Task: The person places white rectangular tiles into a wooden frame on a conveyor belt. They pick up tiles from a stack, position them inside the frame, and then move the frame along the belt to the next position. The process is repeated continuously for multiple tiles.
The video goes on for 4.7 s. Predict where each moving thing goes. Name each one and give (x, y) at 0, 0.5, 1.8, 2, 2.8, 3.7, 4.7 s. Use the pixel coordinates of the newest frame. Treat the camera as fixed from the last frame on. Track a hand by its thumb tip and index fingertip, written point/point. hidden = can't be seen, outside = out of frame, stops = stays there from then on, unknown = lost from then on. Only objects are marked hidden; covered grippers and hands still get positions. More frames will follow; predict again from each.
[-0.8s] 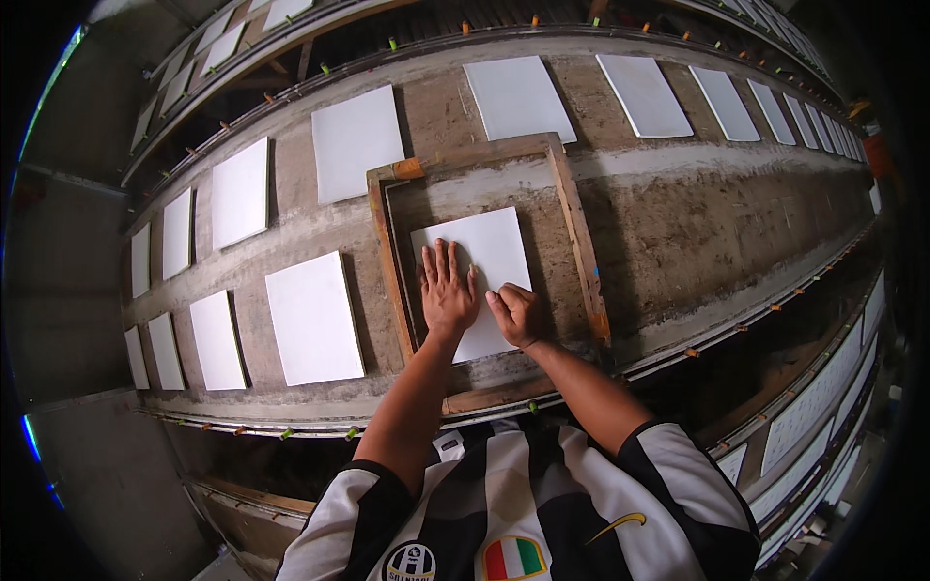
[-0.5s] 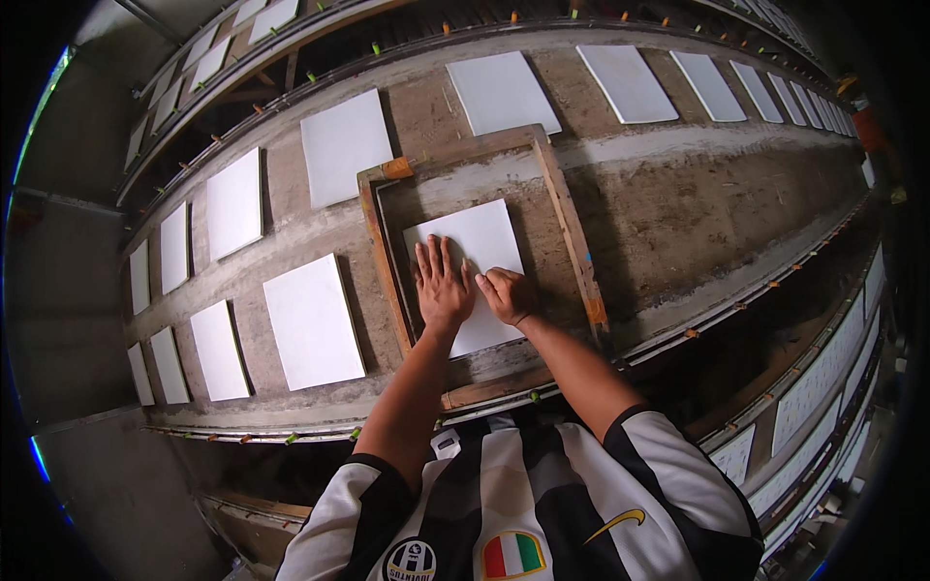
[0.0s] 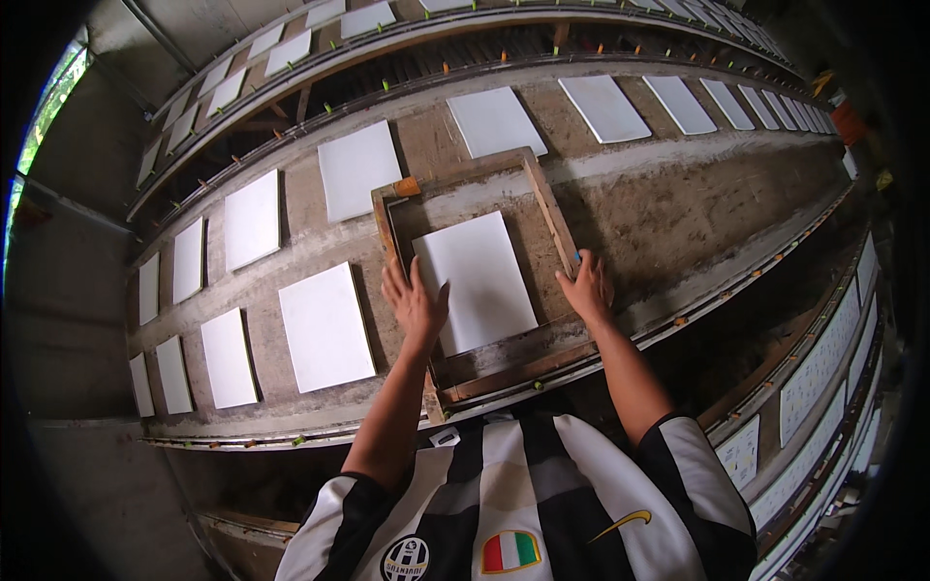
rectangular wooden frame: (487, 279) (483, 277) (602, 214) (605, 219) (614, 227) stops
left hand: (446, 283)/(411, 257) (418, 313)/(395, 304) (541, 255)/(516, 244) (544, 258)/(517, 251) (558, 261)/(534, 254) stops
right hand: (561, 273)/(582, 252) (569, 275)/(583, 263) (661, 221)/(669, 211) (662, 226)/(670, 216) (670, 233)/(678, 220) stops

